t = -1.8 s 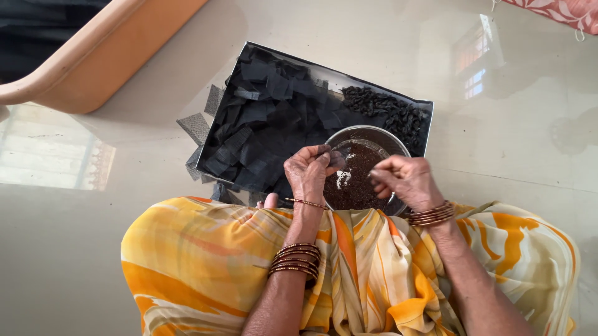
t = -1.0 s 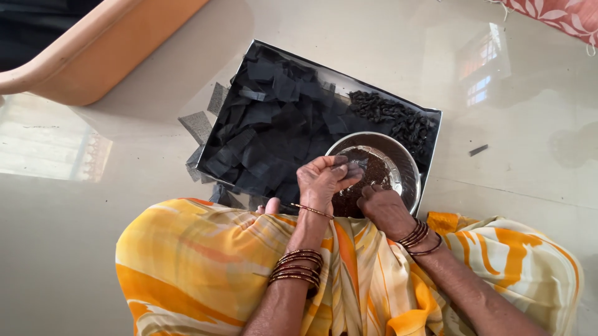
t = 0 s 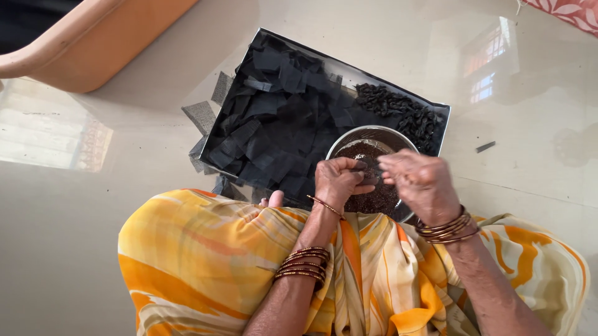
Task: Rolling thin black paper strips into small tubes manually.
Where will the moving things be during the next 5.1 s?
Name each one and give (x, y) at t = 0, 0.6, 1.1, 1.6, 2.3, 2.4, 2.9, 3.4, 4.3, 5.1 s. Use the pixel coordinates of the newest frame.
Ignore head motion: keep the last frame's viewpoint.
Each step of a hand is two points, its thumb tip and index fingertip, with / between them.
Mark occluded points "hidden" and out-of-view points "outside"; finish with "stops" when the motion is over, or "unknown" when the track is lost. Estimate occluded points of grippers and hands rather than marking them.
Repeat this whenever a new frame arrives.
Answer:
black paper square: (368, 172) (373, 174) (375, 181) (378, 181) (377, 174) (377, 173) (372, 173) (370, 175) (377, 167) (388, 176)
left hand: (362, 171)/(366, 165) (357, 172)/(362, 166) (367, 179)/(371, 176) (364, 175)/(369, 171) (366, 176)/(369, 167) (367, 174)/(369, 168) (365, 174)/(367, 167) (360, 176)/(358, 157) (373, 167)/(376, 163) (380, 170)/(383, 170)
right hand: (387, 171)/(378, 163) (395, 172)/(388, 168) (389, 181)/(387, 176) (394, 179)/(388, 175) (385, 184)/(381, 172) (383, 181)/(379, 174) (378, 182)/(375, 166) (373, 185)/(370, 173) (382, 167)/(381, 160) (396, 176)/(394, 172)

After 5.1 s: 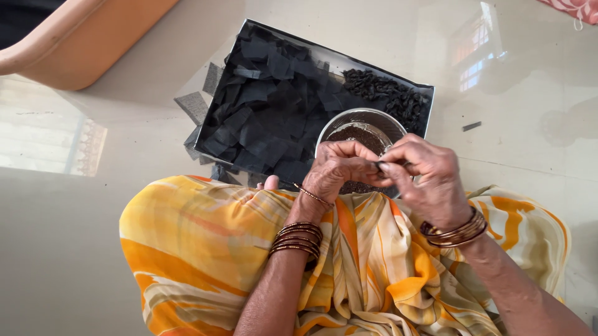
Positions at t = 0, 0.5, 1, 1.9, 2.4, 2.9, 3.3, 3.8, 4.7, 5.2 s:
black paper square: (378, 166) (390, 189) (403, 182) (398, 192) (380, 180) (382, 213) (387, 193) (382, 195) (389, 193) (393, 191)
left hand: (371, 161)/(374, 161) (384, 188)/(386, 183) (387, 200)/(393, 191) (382, 208)/(393, 201) (374, 191)/(379, 188) (378, 218)/(378, 216) (376, 198)/(379, 195) (378, 198)/(377, 201) (386, 201)/(386, 208) (381, 207)/(395, 193)
right hand: (387, 165)/(384, 161) (416, 206)/(398, 183) (405, 183)/(400, 188) (397, 200)/(396, 205) (404, 196)/(378, 174) (401, 238)/(392, 218) (395, 194)/(392, 205) (398, 203)/(388, 189) (418, 222)/(397, 190) (399, 196)/(394, 201)

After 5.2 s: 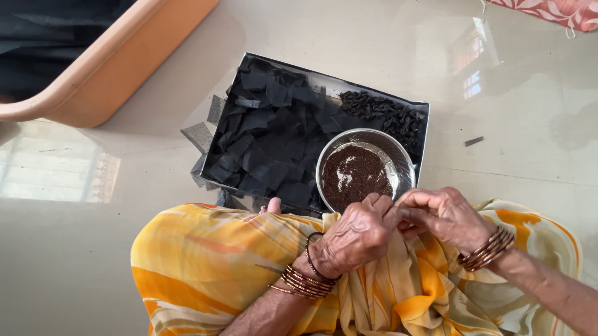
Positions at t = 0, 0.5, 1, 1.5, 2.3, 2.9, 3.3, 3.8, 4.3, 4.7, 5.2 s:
black paper square: (396, 208) (392, 220) (395, 222) (394, 218) hidden hidden hidden hidden hidden hidden hidden
left hand: (385, 224)/(397, 210) (389, 230)/(388, 232) (390, 226)/(392, 224) (390, 222)/(391, 217) (358, 173)/(365, 170) (295, 174)/(298, 171) (303, 150)/(297, 152) (286, 161)/(291, 158) (305, 195)/(304, 188) (293, 177)/(288, 171) (290, 163)/(287, 147)
right hand: (404, 213)/(400, 218) (411, 238)/(393, 212) (401, 223)/(404, 228) (401, 213)/(401, 224) (412, 161)/(419, 166) (404, 158)/(407, 168) (362, 207)/(362, 203) (360, 204)/(360, 201) (358, 196)/(367, 191) (331, 191)/(336, 172) (347, 182)/(348, 180)

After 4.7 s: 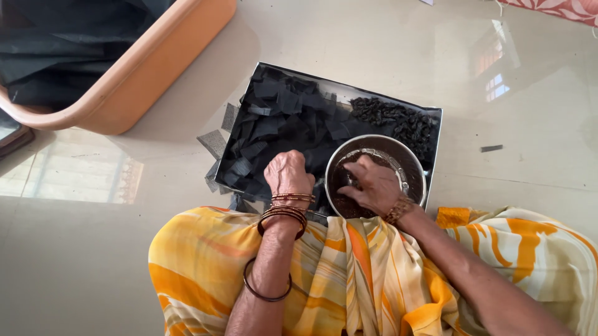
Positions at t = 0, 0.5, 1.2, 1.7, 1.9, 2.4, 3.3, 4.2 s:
thin translucent black paper square: hidden hidden (365, 181) (371, 178) (369, 178) (372, 182) (207, 166) (209, 170)
left hand: (304, 176)/(299, 170) (299, 162)/(296, 146) (353, 174)/(352, 176) (357, 182)/(357, 176) (354, 177)/(354, 175) (358, 183)/(360, 181) (207, 167)/(204, 169) (215, 178)/(214, 180)
right hand: (343, 190)/(348, 171) (358, 181)/(359, 179) (374, 182)/(367, 172) (389, 174)/(386, 177) (394, 172)/(389, 177) (396, 175)/(395, 183) (257, 184)/(268, 174) (257, 178)/(272, 180)

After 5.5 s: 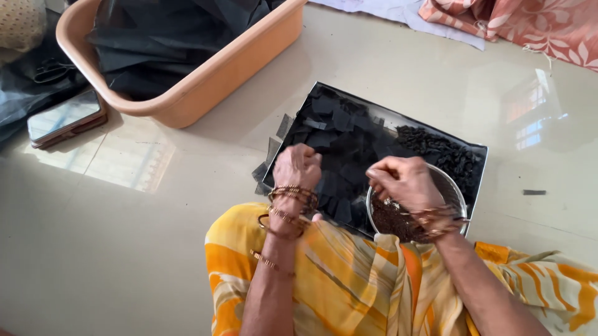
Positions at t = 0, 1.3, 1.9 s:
left hand: (325, 157)/(319, 155) (360, 168)/(369, 164) (340, 157)/(352, 151)
right hand: (370, 172)/(367, 176) (401, 182)/(396, 190) (405, 178)/(400, 180)

